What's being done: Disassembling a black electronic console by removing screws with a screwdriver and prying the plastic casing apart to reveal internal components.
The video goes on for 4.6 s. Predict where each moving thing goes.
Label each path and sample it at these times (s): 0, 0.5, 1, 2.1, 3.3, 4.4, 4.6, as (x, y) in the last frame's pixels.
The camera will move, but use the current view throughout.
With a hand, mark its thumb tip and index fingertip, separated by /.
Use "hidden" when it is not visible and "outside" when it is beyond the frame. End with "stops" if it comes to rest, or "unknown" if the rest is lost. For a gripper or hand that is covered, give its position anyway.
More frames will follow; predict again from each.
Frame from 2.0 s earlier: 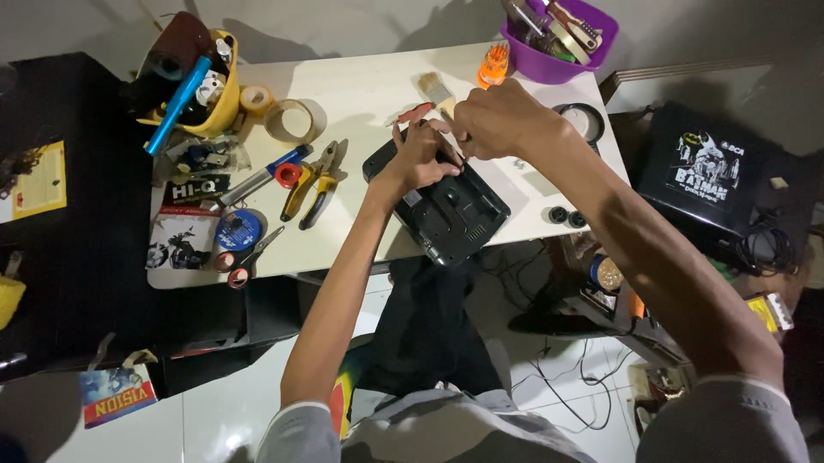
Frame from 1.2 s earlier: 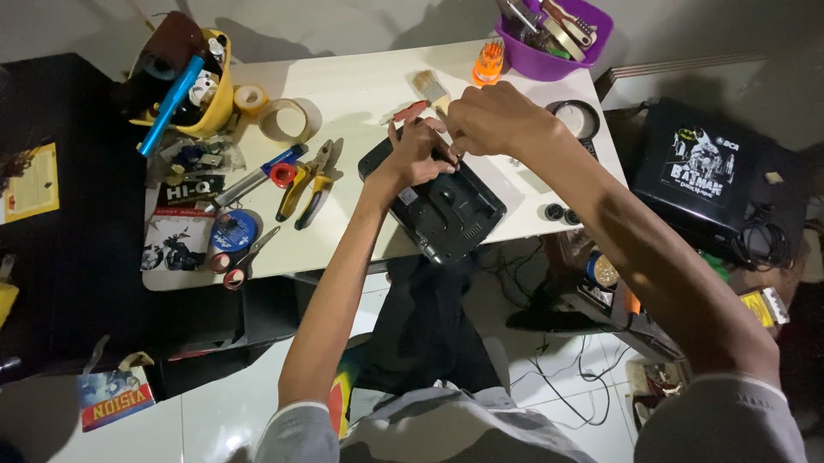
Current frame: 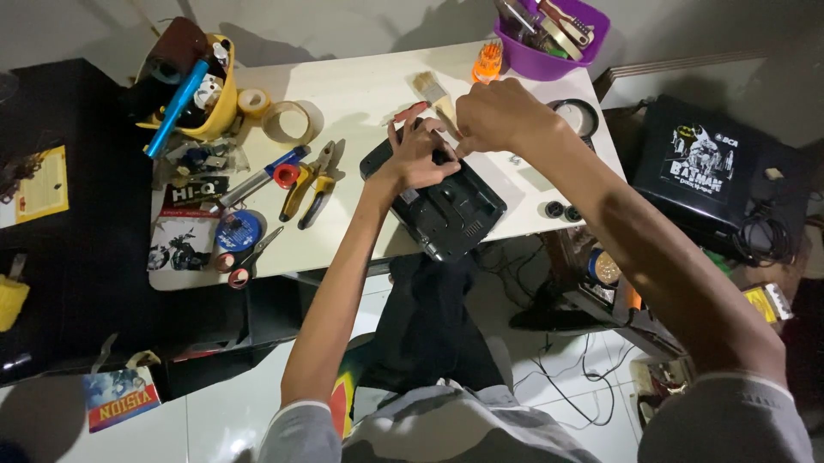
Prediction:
left hand: (454, 168)/(452, 173) (453, 165)/(441, 172) (438, 162)/(453, 174) (465, 201)/(455, 177) stops
right hand: (459, 157)/(485, 145) (453, 158)/(472, 138) (451, 147)/(460, 128) (467, 156)/(478, 142) (453, 161)/(469, 131) (464, 149)/(471, 137) (451, 149)/(461, 125)

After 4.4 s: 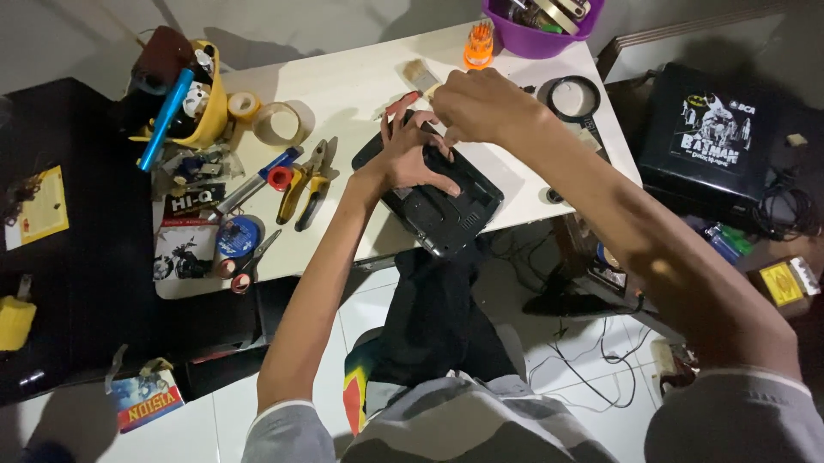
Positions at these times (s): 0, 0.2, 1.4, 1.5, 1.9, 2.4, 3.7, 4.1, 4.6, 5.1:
left hand: (458, 192)/(446, 168) (458, 191)/(447, 167) (457, 193)/(447, 168) (455, 192)/(448, 165) (456, 194)/(449, 162) (455, 193)/(441, 167) (454, 163)/(449, 162) (455, 158)/(449, 150) (455, 151)/(439, 137) (455, 155)/(450, 158)
right hand: (453, 139)/(460, 125) (441, 139)/(449, 114) (440, 141)/(451, 120) (432, 145)/(448, 130) (450, 154)/(455, 125) (458, 139)/(464, 138) (447, 144)/(464, 145) (440, 136)/(455, 140) (452, 134)/(462, 136) (451, 139)/(459, 135)

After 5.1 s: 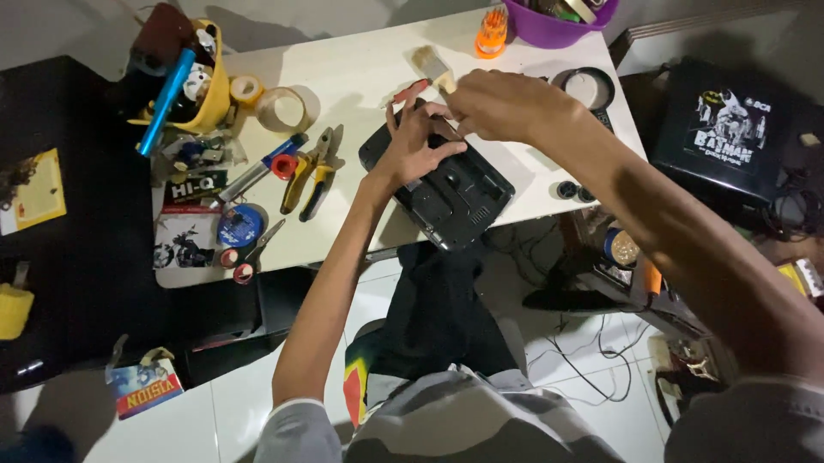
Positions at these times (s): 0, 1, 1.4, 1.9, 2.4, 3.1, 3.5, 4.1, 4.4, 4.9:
left hand: (466, 146)/(460, 148) (467, 148)/(458, 154) (465, 148)/(459, 153) (465, 151)/(452, 157) (462, 151)/(453, 155) (459, 152)/(452, 159) (443, 151)/(454, 158) (444, 150)/(454, 155) (444, 150)/(454, 155) (451, 149)/(454, 148)
right hand: (464, 129)/(472, 125) (458, 117)/(478, 119) (455, 128)/(469, 118) (456, 131)/(471, 127) (457, 110)/(462, 113) (472, 128)/(456, 118) (465, 132)/(466, 125) (454, 141)/(470, 127) (465, 134)/(472, 133) (458, 138)/(467, 127)

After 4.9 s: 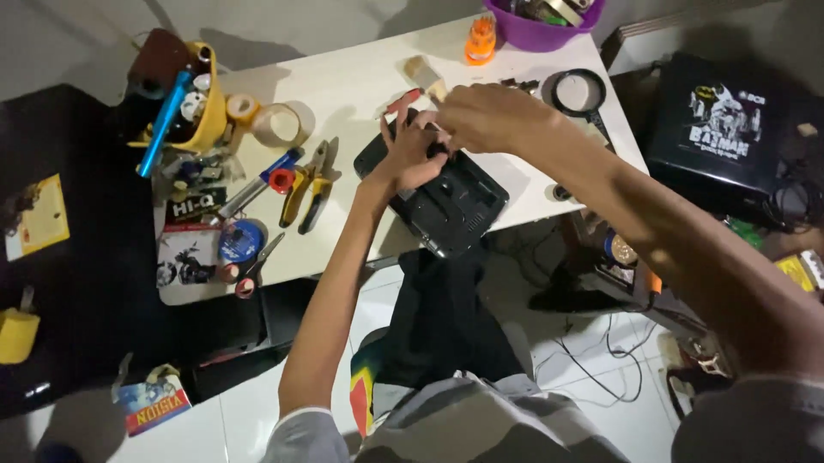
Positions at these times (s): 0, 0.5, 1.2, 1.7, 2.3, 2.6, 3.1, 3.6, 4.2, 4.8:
left hand: (446, 156)/(448, 155) (459, 160)/(452, 148) (453, 157)/(445, 141) (453, 157)/(445, 169) (462, 157)/(451, 151) (465, 157)/(453, 145) (454, 157)/(440, 167) (456, 161)/(446, 160) (441, 158)/(442, 156) (436, 156)/(446, 160)
right hand: (450, 145)/(459, 134) (452, 147)/(463, 141) (470, 134)/(454, 131) (464, 135)/(463, 128) (452, 136)/(457, 125) (452, 146)/(452, 133) (442, 144)/(461, 137) (451, 132)/(461, 130) (436, 161)/(441, 140) (455, 146)/(460, 133)

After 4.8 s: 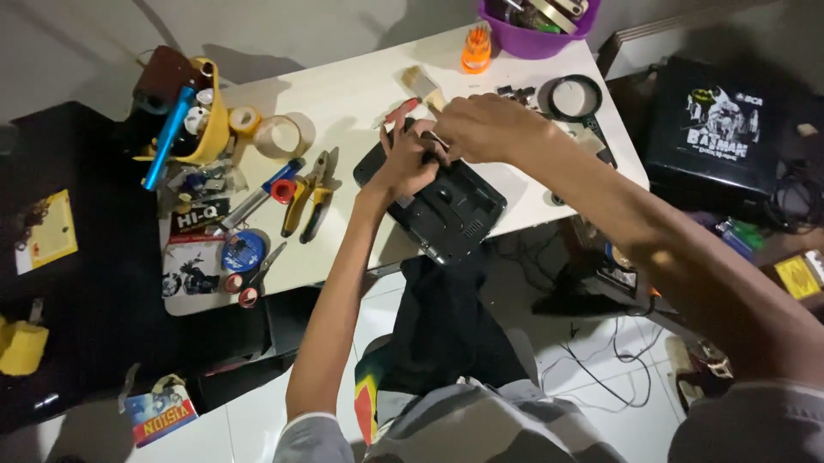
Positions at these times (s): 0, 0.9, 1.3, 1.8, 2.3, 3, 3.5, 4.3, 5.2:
right hand: (452, 154)/(457, 141) (458, 152)/(461, 143) (462, 158)/(447, 142) (454, 153)/(451, 138) (450, 162)/(453, 149) (432, 172)/(463, 160) (439, 152)/(451, 142) (458, 157)/(455, 143) (449, 140)/(470, 137)

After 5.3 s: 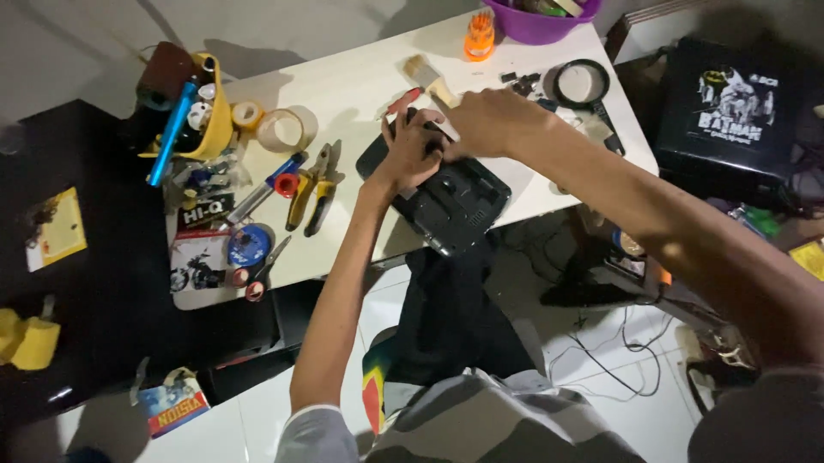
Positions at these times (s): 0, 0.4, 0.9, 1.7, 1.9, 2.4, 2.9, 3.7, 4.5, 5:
left hand: (436, 153)/(446, 160) (437, 154)/(447, 159) (433, 154)/(445, 166) (436, 158)/(447, 162) (431, 154)/(444, 164) (437, 154)/(445, 161) (432, 158)/(441, 161) (436, 159)/(444, 136) (436, 163)/(443, 132) (443, 161)/(450, 142)
right hand: (445, 157)/(440, 104) (465, 137)/(414, 124) (474, 128)/(485, 142) (469, 139)/(477, 146) (464, 144)/(428, 118) (462, 145)/(479, 145) (466, 137)/(486, 141) (460, 133)/(462, 141) (466, 139)/(452, 134) (448, 142)/(449, 137)

